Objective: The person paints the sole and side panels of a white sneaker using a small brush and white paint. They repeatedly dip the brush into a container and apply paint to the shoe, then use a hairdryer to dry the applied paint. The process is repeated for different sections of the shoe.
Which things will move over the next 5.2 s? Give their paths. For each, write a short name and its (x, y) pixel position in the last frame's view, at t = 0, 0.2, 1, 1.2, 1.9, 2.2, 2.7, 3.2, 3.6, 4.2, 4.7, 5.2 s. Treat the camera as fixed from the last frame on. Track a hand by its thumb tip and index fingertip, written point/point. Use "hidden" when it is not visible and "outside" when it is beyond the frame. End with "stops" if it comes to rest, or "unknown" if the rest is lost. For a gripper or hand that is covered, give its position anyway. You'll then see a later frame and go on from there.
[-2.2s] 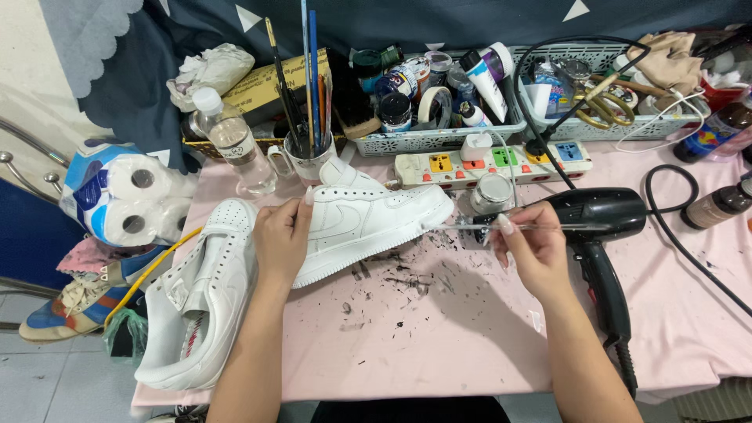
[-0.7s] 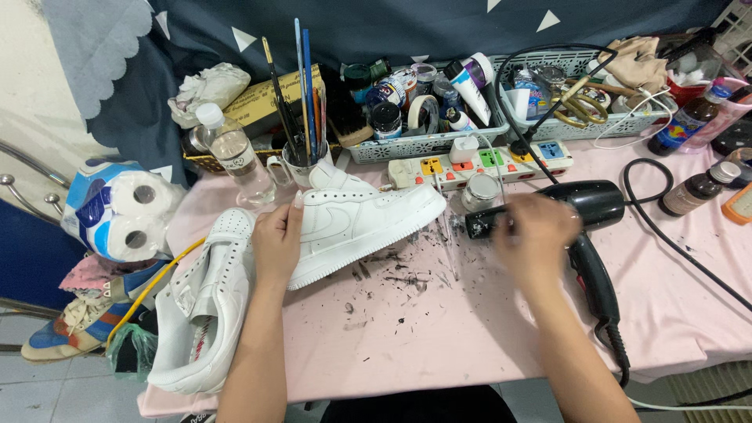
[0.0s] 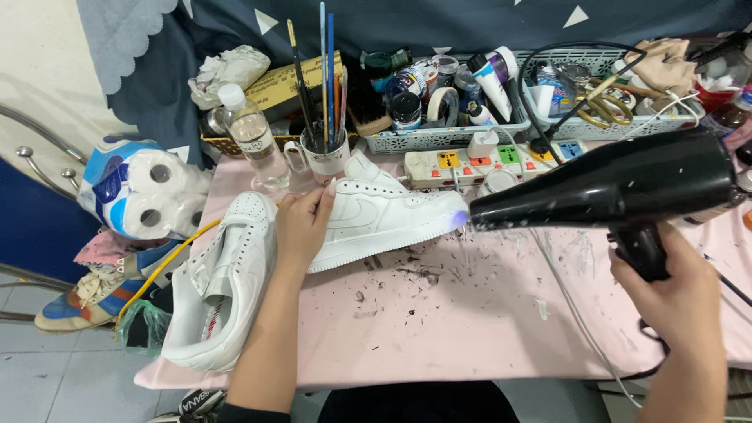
white sneaker: (374, 217) (372, 217) (365, 217) (364, 216) (360, 217) (361, 217) (360, 218) (361, 219) (363, 223) (355, 216) (357, 215) (362, 215)
black hairdryer: (629, 186) (594, 197) (528, 210) (475, 231) (468, 139) (496, 146) (478, 154) (480, 163) (480, 160) (455, 175) (469, 154) (496, 141)
right hand: (619, 263)/(641, 228) (594, 256)/(618, 239) (561, 243)/(581, 231) (523, 251)/(538, 239) (526, 197)/(519, 143) (541, 198)/(536, 146) (531, 202)/(530, 157) (530, 200)/(539, 167) (531, 201)/(537, 171) (514, 211)/(515, 177) (524, 198)/(526, 162) (542, 196)/(548, 153)

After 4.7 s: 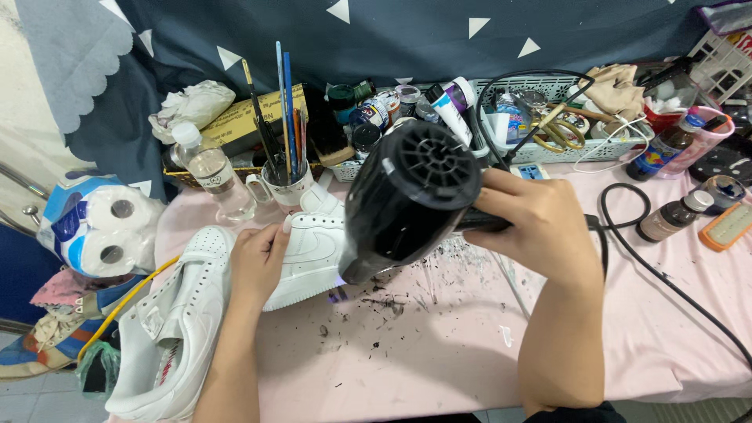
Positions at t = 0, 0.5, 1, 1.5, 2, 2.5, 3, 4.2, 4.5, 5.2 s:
black hairdryer: (409, 197) (436, 183) (464, 172) (519, 158) (499, 169) (408, 198) (459, 172) (551, 198) (547, 204) (568, 202)
right hand: (472, 234)/(470, 200) (489, 231)/(490, 191) (509, 228)/(513, 188) (560, 218)/(568, 175) (544, 226)/(544, 183) (470, 234)/(474, 205) (507, 221)/(508, 184) (546, 252)/(563, 230) (545, 255)/(559, 233) (555, 252)/(572, 235)

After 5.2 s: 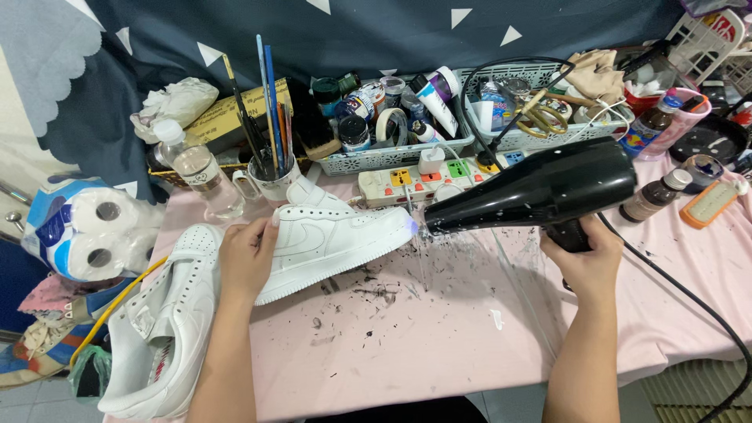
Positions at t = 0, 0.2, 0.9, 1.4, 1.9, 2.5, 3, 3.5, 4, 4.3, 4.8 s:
white sneaker: (325, 240) (327, 241) (325, 236) (327, 236) (324, 237) (322, 242) (321, 252) (312, 261) (323, 260) stops
black hairdryer: (555, 186) (570, 189) (604, 219) (597, 233) (576, 226) (548, 231) (550, 252) (576, 240) (607, 221) (615, 223) (603, 263)
left hand: (276, 225)/(275, 224) (275, 225)/(275, 223) (246, 232)/(249, 244) (259, 231)/(258, 237) (261, 231)/(259, 228) (274, 220)/(269, 233) (274, 225)/(269, 241) (258, 241)/(253, 247) (247, 251)/(246, 250) (238, 251)/(241, 259) (254, 246)/(255, 246)
right hand: (544, 236)/(560, 218) (553, 236)/(568, 224) (563, 242)/(590, 237) (555, 238)/(610, 223) (550, 236)/(577, 232) (531, 250)/(557, 242) (536, 270)/(569, 256) (559, 270)/(587, 264) (579, 267)/(598, 264) (583, 273)/(598, 268) (569, 281)/(615, 266)

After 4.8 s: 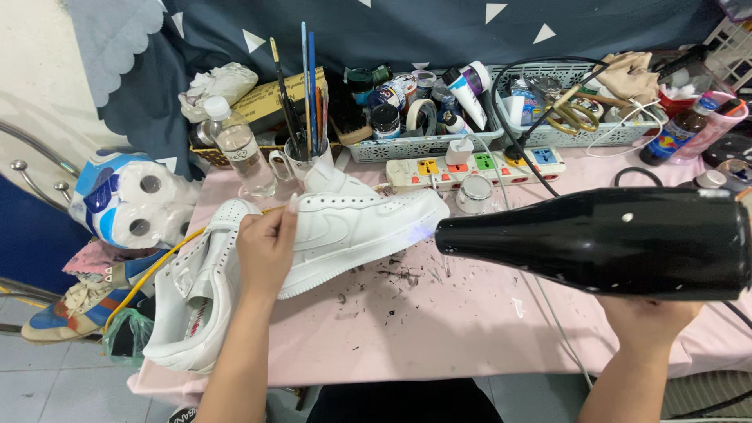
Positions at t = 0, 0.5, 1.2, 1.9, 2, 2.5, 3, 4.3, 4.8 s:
white sneaker: (356, 228) (362, 223) (359, 229) (363, 217) (362, 215) (346, 197) (351, 193) (350, 201) (350, 205)
black hairdryer: (623, 242) (580, 249) (559, 255) (514, 258) (501, 266) (511, 267) (505, 270) (558, 203) (544, 212)
left hand: (294, 212)/(293, 213) (313, 200)/(312, 215) (330, 227)/(317, 211) (336, 236)/(323, 213) (337, 234)/(324, 212) (329, 238)/(311, 219) (346, 241)/(322, 224) (344, 243)/(323, 231) (344, 245)/(321, 231)
right hand: (588, 260)/(634, 244) (567, 265)/(622, 237) (558, 264)/(599, 240) (538, 264)/(548, 250) (534, 267)/(542, 253) (532, 277)/(551, 258) (542, 279)/(555, 282) (552, 255)/(568, 240) (544, 248)/(582, 228)

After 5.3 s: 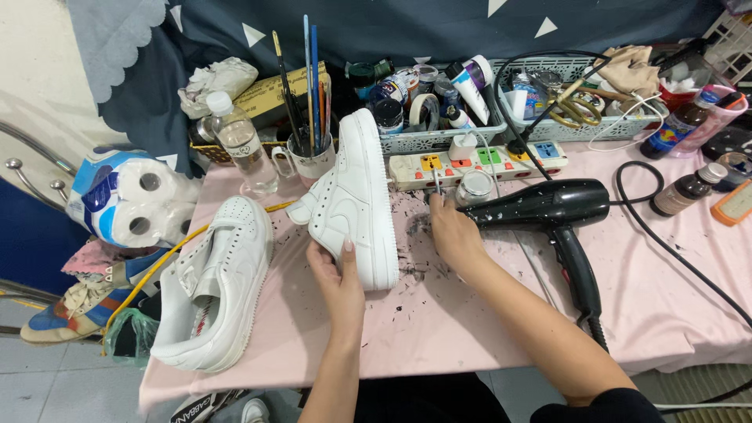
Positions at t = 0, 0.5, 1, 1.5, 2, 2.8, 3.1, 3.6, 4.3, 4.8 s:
white sneaker: (355, 202) (356, 202) (385, 141) (409, 87) (403, 95) (393, 105) (389, 98) (396, 98) stops
thin clear-handled paintbrush: (442, 206) (518, 160) (545, 164) (519, 167) (518, 169) (507, 152) (527, 144) (500, 148) (504, 142) (491, 152)
left hand: (348, 244)/(326, 230) (350, 242)/(328, 229) (364, 181)/(346, 166) (389, 122)/(373, 112) (383, 124)/(369, 116) (383, 125)/(363, 121) (382, 124)/(361, 119) (389, 126)/(370, 118) stops
right hand: (443, 225)/(441, 206) (504, 171)/(505, 145) (538, 157)/(528, 168) (492, 167)/(498, 169) (496, 168)/(502, 168) (476, 145)/(485, 153) (494, 132)/(495, 139) (475, 136)/(475, 148) (476, 137)/(477, 154) (464, 151)/(472, 164)

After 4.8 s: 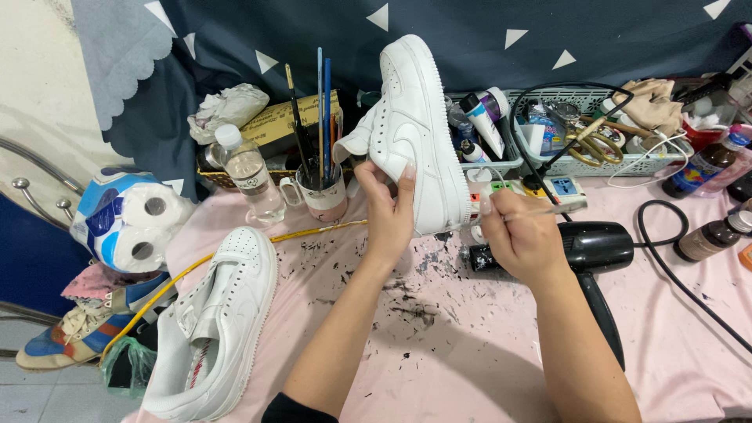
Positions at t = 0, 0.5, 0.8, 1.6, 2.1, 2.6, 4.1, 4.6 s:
white sneaker: (414, 137) (422, 132) (434, 123) (439, 138) (438, 152) (423, 149) (418, 159) (423, 152)
thin clear-handled paintbrush: (519, 215) (518, 219) (546, 202) (549, 197) (530, 206) (524, 195) (606, 169) (561, 214)
left hand: (410, 168)/(389, 157) (416, 171)/(395, 160) (424, 180)/(404, 164) (426, 178)/(407, 163) (425, 179)/(405, 163) (412, 171)/(392, 157) (422, 179)/(385, 159) (426, 181)/(389, 157)
right hand: (484, 200)/(493, 213) (488, 190)/(488, 202) (509, 183)/(508, 205) (520, 177)/(516, 202) (502, 192)/(505, 215) (492, 193)/(496, 219) (572, 155)/(567, 179) (519, 201)/(522, 212)

